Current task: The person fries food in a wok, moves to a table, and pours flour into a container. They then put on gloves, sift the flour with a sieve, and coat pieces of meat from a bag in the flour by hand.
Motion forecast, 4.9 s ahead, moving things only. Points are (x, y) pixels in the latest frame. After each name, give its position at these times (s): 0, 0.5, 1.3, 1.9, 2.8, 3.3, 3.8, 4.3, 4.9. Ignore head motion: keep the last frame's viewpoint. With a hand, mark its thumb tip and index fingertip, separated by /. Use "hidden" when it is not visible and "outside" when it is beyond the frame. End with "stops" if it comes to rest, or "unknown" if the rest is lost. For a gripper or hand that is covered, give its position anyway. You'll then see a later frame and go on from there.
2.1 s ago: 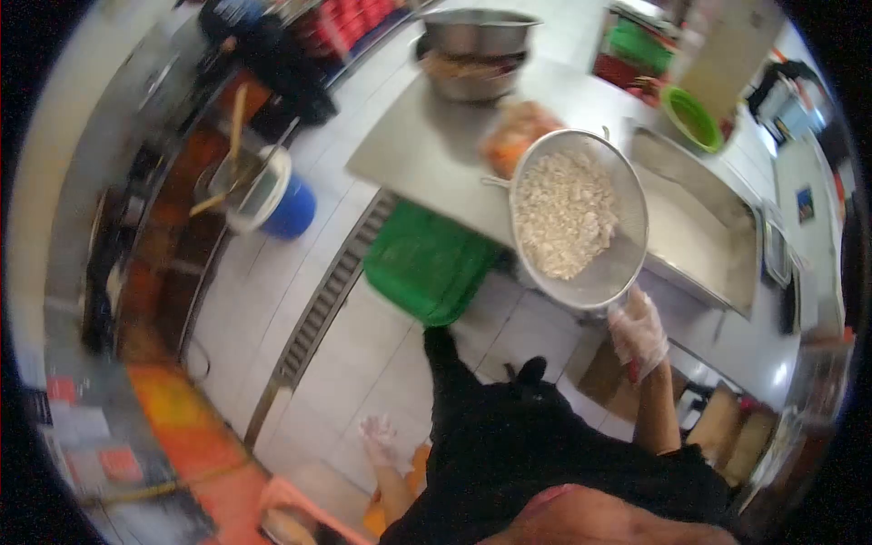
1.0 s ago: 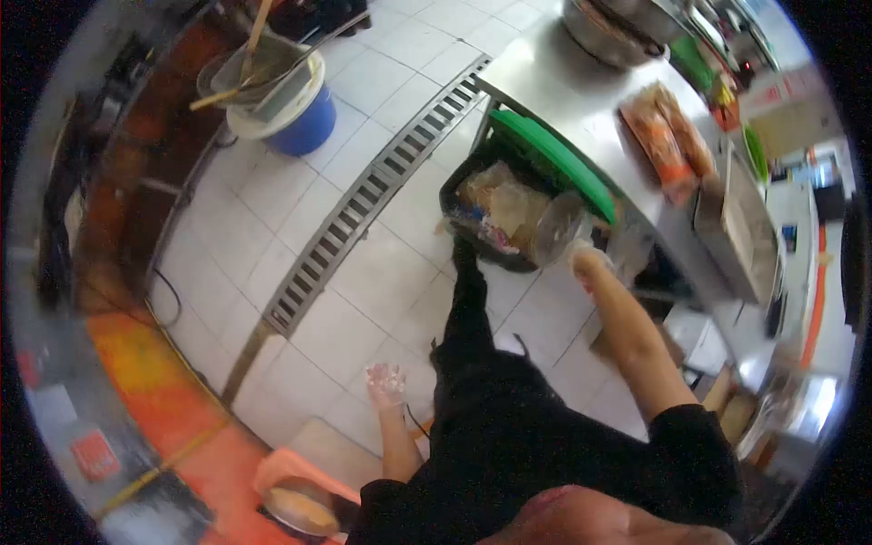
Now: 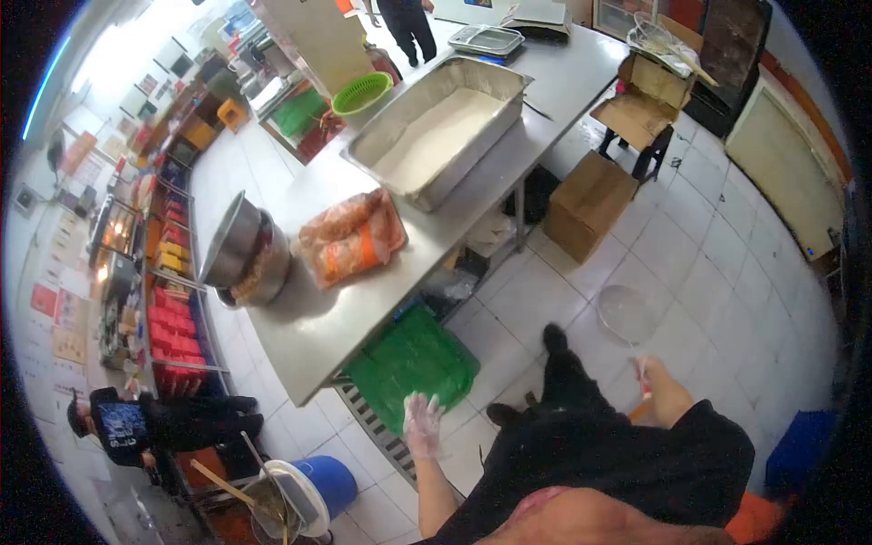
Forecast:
round metal sieve with handle: (627, 313) (601, 189) stops
clear plastic bag of raw meat with white label: (341, 219) (341, 219) (341, 219) (341, 219) (337, 233) (308, 172) (304, 202) (298, 195) (305, 185)
steel kitchen knife: (537, 109) (537, 109) (537, 109) (537, 109) (543, 62) (545, 37) (458, 69) (334, 163) (302, 151)
left hand: (408, 410)/(410, 394) (431, 226)/(441, 208) (381, 190)/(372, 158) (322, 178)/(330, 162) (286, 232)/(295, 245) (276, 164)/(277, 166) (277, 202)/(278, 204) (267, 173)/(262, 175) (285, 156)/(283, 155)
right hand: (628, 357)/(630, 364) (603, 223)/(603, 233) (473, 190)/(477, 205) (413, 213)/(415, 218) (505, 82)/(507, 81) (539, 31)/(540, 30) (459, 79)/(455, 78) (361, 142)/(361, 145) (319, 137)/(317, 148)

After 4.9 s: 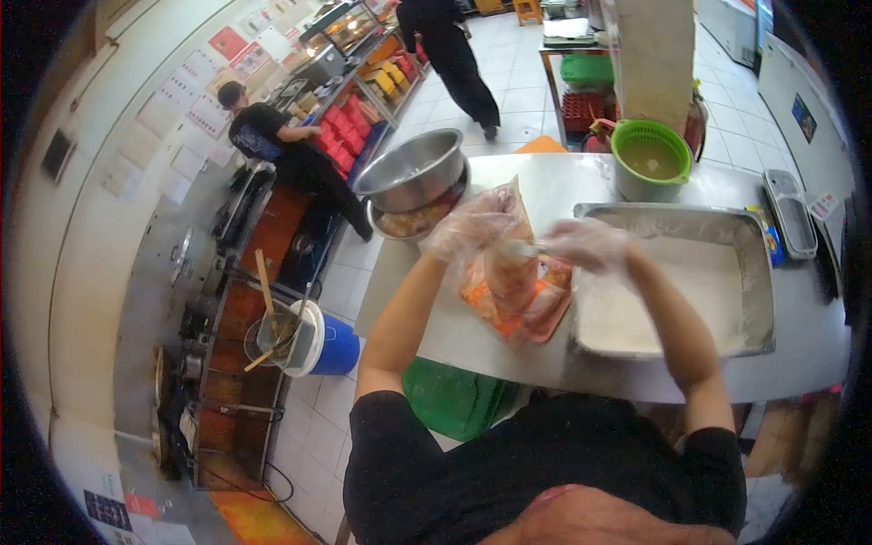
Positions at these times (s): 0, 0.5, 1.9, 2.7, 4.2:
clear plastic bag of raw meat with white label: (507, 259) (504, 261) (510, 276) (570, 275) (574, 268)
steel kitchen knife: (529, 249) (521, 256) (551, 355) stops
left hand: (513, 218)/(512, 212) (501, 217)/(498, 221) (498, 231)/(509, 227) (557, 307)/(547, 263) (566, 302)/(552, 260)
right hand: (558, 257)/(549, 253) (542, 263)/(542, 259) (515, 285)/(534, 282) (591, 293)/(590, 284) (660, 283)/(665, 279)

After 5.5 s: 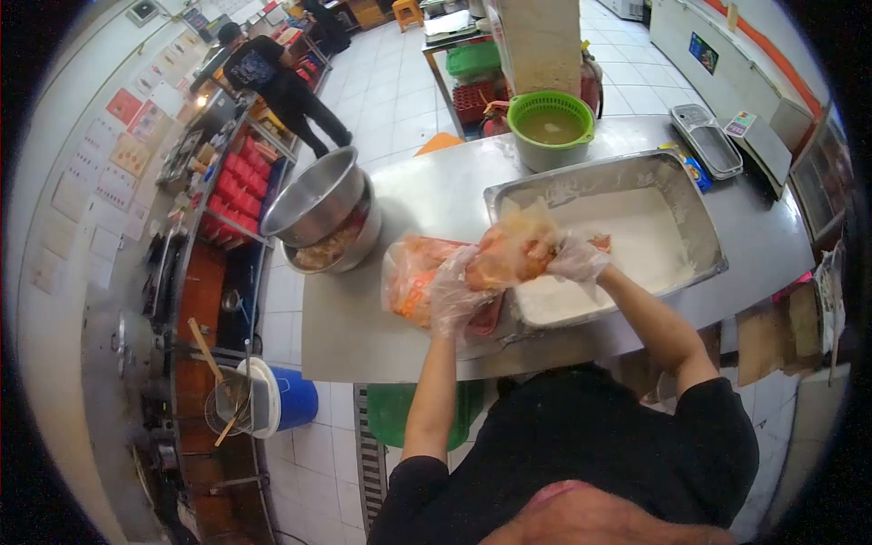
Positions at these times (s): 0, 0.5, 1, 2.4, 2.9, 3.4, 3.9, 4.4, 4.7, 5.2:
clear plastic bag of raw meat with white label: (507, 249) (504, 248) (495, 247) (494, 248) (502, 245) (503, 246) (481, 270) (500, 254) (497, 257) (470, 272)
raw meat piece: (540, 252) (572, 251) (597, 250) stops
raw meat piece: hidden hidden hidden (586, 340) (624, 272) (621, 237) stops
left hand: (500, 285)/(476, 250) (508, 282)/(482, 247) (507, 284)/(481, 248) (508, 279)/(475, 245) (516, 276)/(487, 238) (498, 282)/(477, 247) (495, 284)/(472, 256) (491, 285)/(472, 259) (484, 287)/(467, 265) (468, 311)/(452, 298)
right hand: (541, 264)/(538, 255) (572, 253)/(570, 250) (497, 265)/(499, 256) (652, 232)/(631, 216) (645, 207)/(633, 194) (520, 245)/(512, 243) (468, 279)/(474, 277) (569, 250)/(562, 239) (529, 264)/(523, 262) (467, 294)/(464, 280)

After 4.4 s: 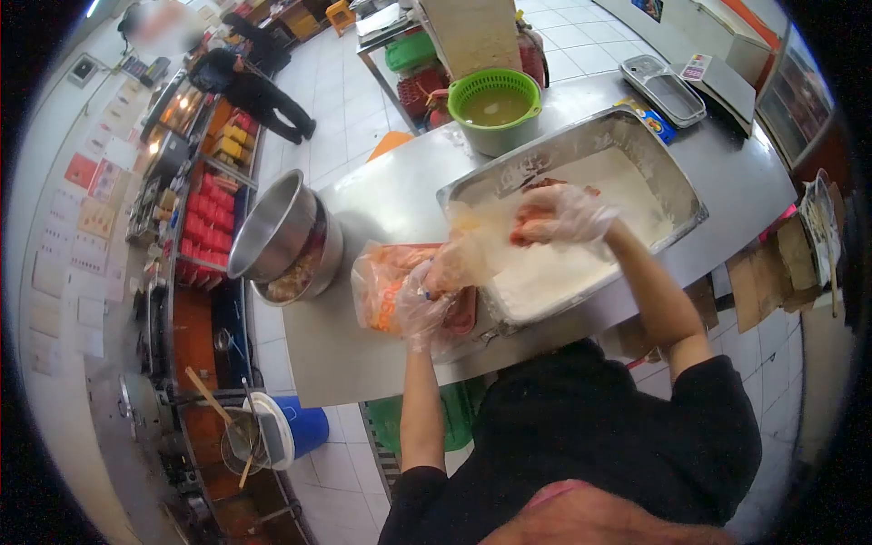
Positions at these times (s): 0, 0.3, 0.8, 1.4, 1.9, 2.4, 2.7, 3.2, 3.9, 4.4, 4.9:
clear plastic bag of raw meat with white label: (459, 255) (458, 256) (431, 280) (457, 305) (484, 208) (488, 194) (477, 185) (461, 169) (482, 180) (491, 186) (503, 180)
raw meat piece: hidden hidden hidden hidden hidden hidden (567, 196) (602, 195) (615, 198) (663, 247) (663, 247)
left hand: (456, 288)/(431, 265) (451, 290)/(429, 271) (440, 317)/(422, 306) (412, 318)/(437, 287) (457, 216)/(452, 205) (436, 194)/(456, 169) (415, 193)/(430, 168) (371, 184)/(402, 142) (397, 194)/(430, 145) (440, 202)/(452, 158) (466, 174)/(442, 158)
right hand: (528, 239)/(520, 228) (491, 260)/(484, 258) (427, 309)/(422, 293) (481, 327)/(474, 302) (499, 241)/(499, 204) (535, 210)/(526, 186) (568, 189)/(550, 177) (618, 168)/(598, 168) (609, 204)/(600, 187) (528, 210)/(528, 187) (496, 214)/(498, 171)

